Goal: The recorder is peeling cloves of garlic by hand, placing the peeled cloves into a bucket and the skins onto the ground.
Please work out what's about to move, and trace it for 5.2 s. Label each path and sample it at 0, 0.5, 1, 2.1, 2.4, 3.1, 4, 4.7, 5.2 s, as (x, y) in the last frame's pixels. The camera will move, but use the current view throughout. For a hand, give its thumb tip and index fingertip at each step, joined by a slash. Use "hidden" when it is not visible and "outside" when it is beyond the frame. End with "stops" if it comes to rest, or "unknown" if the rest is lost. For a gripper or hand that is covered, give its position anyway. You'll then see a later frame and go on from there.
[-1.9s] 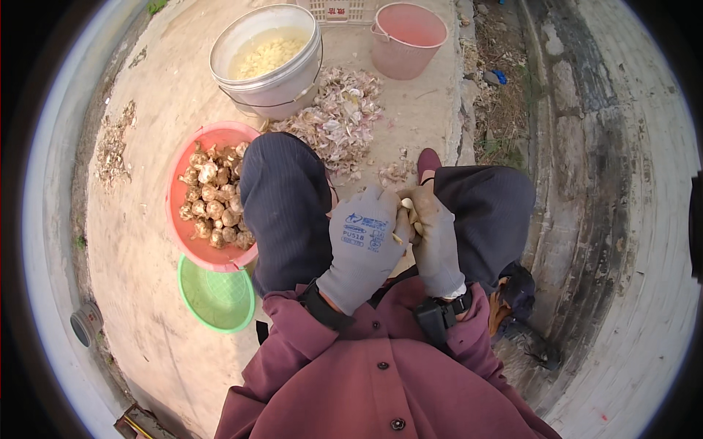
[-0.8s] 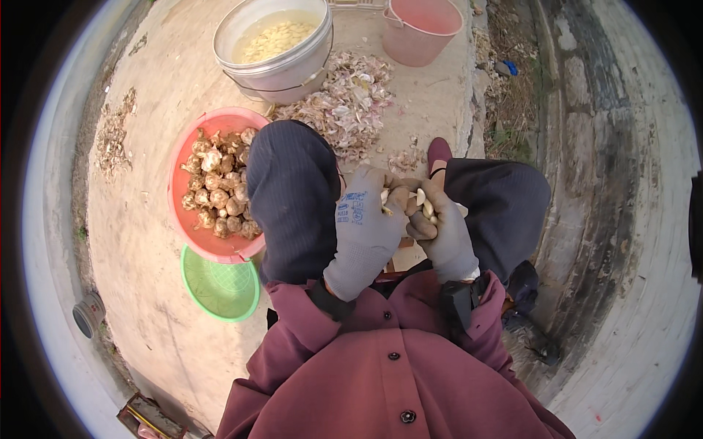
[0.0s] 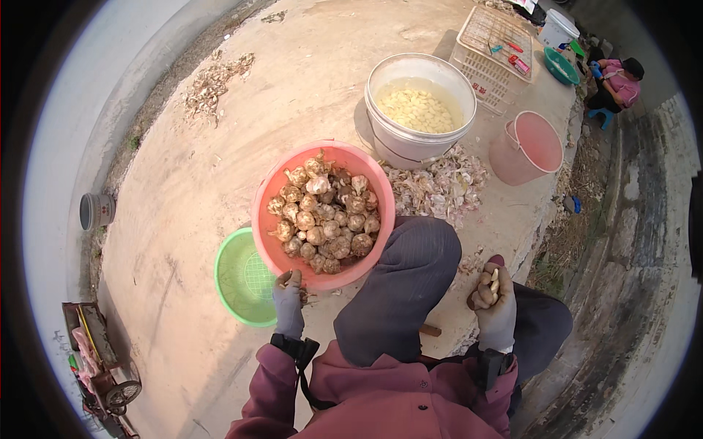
partly peeled garlic bulb: hidden hidden hidden (467, 295) (464, 315) (455, 314) (452, 312) (455, 314) (450, 332)
handful of peeled garlic cloves: (493, 284) (489, 275) (492, 179) hidden hidden hidden hidden hidden hidden
left hand: (296, 269)/(296, 273) (314, 280)/(316, 288) (268, 273)/(274, 279) (463, 305)/(476, 276) (462, 321)/(475, 299) (456, 325)/(463, 303) (451, 320)/(460, 297) (457, 318)/(459, 299) (453, 318)/(450, 312)
right hand: (505, 269)/(490, 268) (501, 263)/(488, 265) (501, 167)/(484, 164) (468, 298)/(476, 284) (476, 305)/(470, 305) (480, 309)/(471, 306) (463, 317)/(456, 309) (473, 312)/(467, 303) (461, 321)/(461, 314)

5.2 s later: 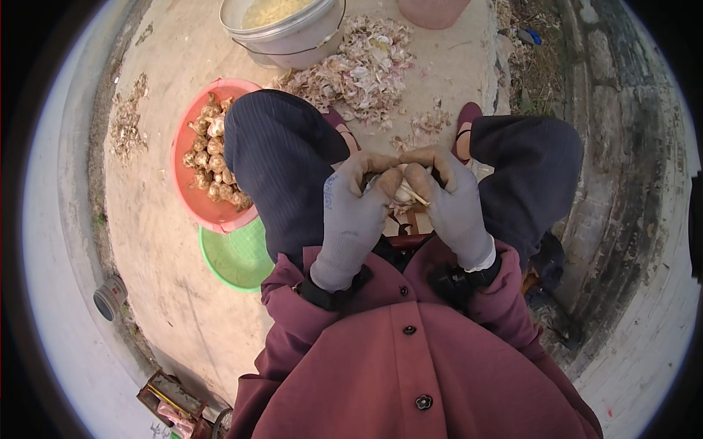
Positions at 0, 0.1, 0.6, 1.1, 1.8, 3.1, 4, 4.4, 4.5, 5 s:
partly peeled garlic bulb: (403, 192) (405, 192) (415, 192) (411, 193) (408, 200) (388, 181) (393, 186) (383, 192) (381, 184) (386, 191)
handful of peeled garlic cloves: hidden hidden hidden hidden (409, 172) (448, 177) (444, 166) (443, 161) (435, 167) (444, 166)
left hand: (395, 171)/(393, 167) (396, 173)/(396, 168) (403, 180)/(406, 174) (398, 175)/(402, 169) (398, 185)/(397, 181) (375, 154)/(380, 153) (371, 157)/(389, 154) (379, 167)/(383, 151) (397, 176)/(400, 161) (405, 184)/(405, 173)
right hand: (407, 171)/(407, 164) (410, 166)/(409, 161) (427, 146)/(409, 169) (421, 154)/(404, 159) (418, 156)/(403, 160) (457, 154)/(432, 169) (423, 172)/(399, 168) (435, 162)/(420, 163) (427, 164)/(416, 169) (422, 164)/(420, 169)

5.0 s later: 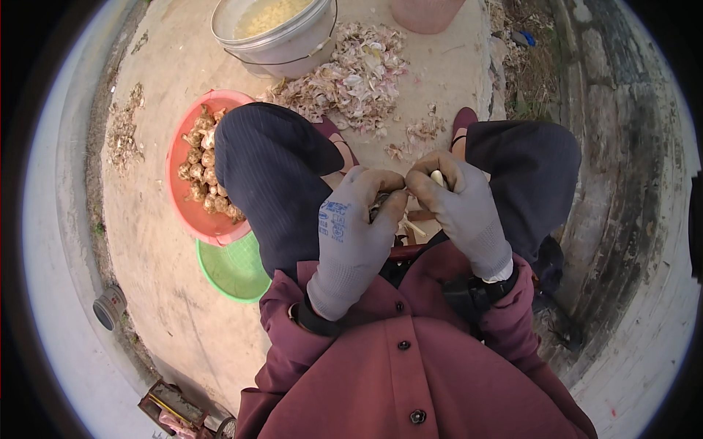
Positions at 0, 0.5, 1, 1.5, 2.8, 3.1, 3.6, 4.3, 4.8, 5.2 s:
partly peeled garlic bulb: (379, 205) (384, 209) (382, 208) (377, 202) (401, 222) (395, 214) (402, 223) (388, 224) (379, 202) (384, 208)
handful of peeled garlic cloves: (437, 178) (438, 180) (434, 176) (439, 188) (442, 185) (439, 190) (415, 195) (432, 175) (416, 189) (437, 200)
left hand: (398, 197)/(397, 186) (400, 202)/(400, 194) (398, 200)/(396, 194) (394, 193)/(393, 192) (405, 196)/(406, 185) (392, 189)/(391, 182) (392, 189)/(394, 190) (389, 186)/(396, 179) (403, 193)/(399, 179) (407, 200)/(403, 192)
right hand: (415, 176)/(413, 181) (417, 184)/(417, 184) (413, 173)/(405, 181) (416, 184)/(407, 171) (426, 174)/(416, 177) (416, 181)/(412, 176) (431, 180)/(406, 179) (451, 170)/(419, 168) (435, 182)/(410, 173) (433, 193)/(417, 180)

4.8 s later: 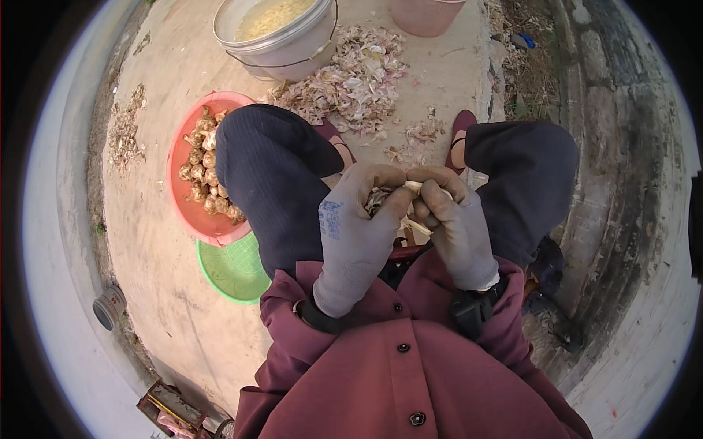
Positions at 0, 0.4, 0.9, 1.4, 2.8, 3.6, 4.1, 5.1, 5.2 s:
partly peeled garlic bulb: (378, 202) (382, 207) hidden hidden (393, 157) (401, 178) stops
handful of peeled garlic cloves: (414, 189) (435, 199) (436, 195) (435, 158) hidden hidden hidden hidden hidden
left hand: (401, 193)/(397, 179) (405, 199)/(401, 191) (411, 198)/(406, 191) (410, 208)/(409, 199) (374, 164)/(368, 140) (386, 180)/(383, 162) (392, 176)/(386, 169) stops
right hand: (432, 181)/(409, 174) (430, 192)/(415, 180) (432, 189)/(419, 179) (453, 158)/(427, 150) (425, 141)/(399, 142) (406, 192)/(404, 168) (419, 180)/(407, 160) (425, 167)/(410, 162) (414, 173)/(402, 168)

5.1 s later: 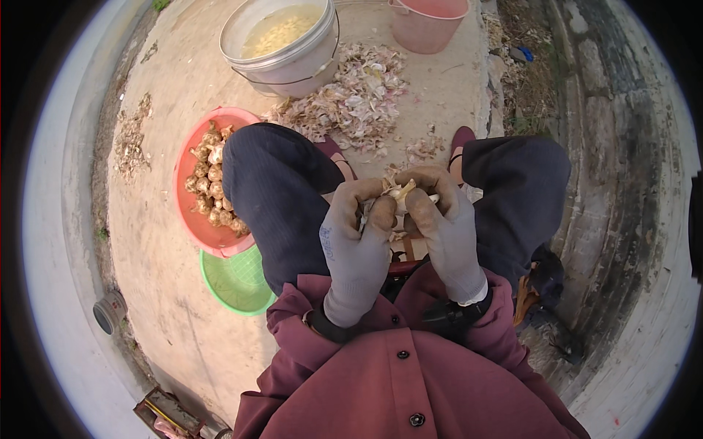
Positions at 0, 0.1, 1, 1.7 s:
partly peeled garlic bulb: (399, 196) (398, 196) (406, 203) (384, 188)
single garlic clove: hidden hidden (429, 192) (456, 183)
left hand: (387, 198)/(377, 188) (389, 198)/(378, 188) (386, 195)/(389, 190) (375, 192)/(377, 168)
right hand: (419, 185)/(405, 181) (408, 191)/(398, 187) (430, 176)/(403, 183) (464, 166)/(448, 159)

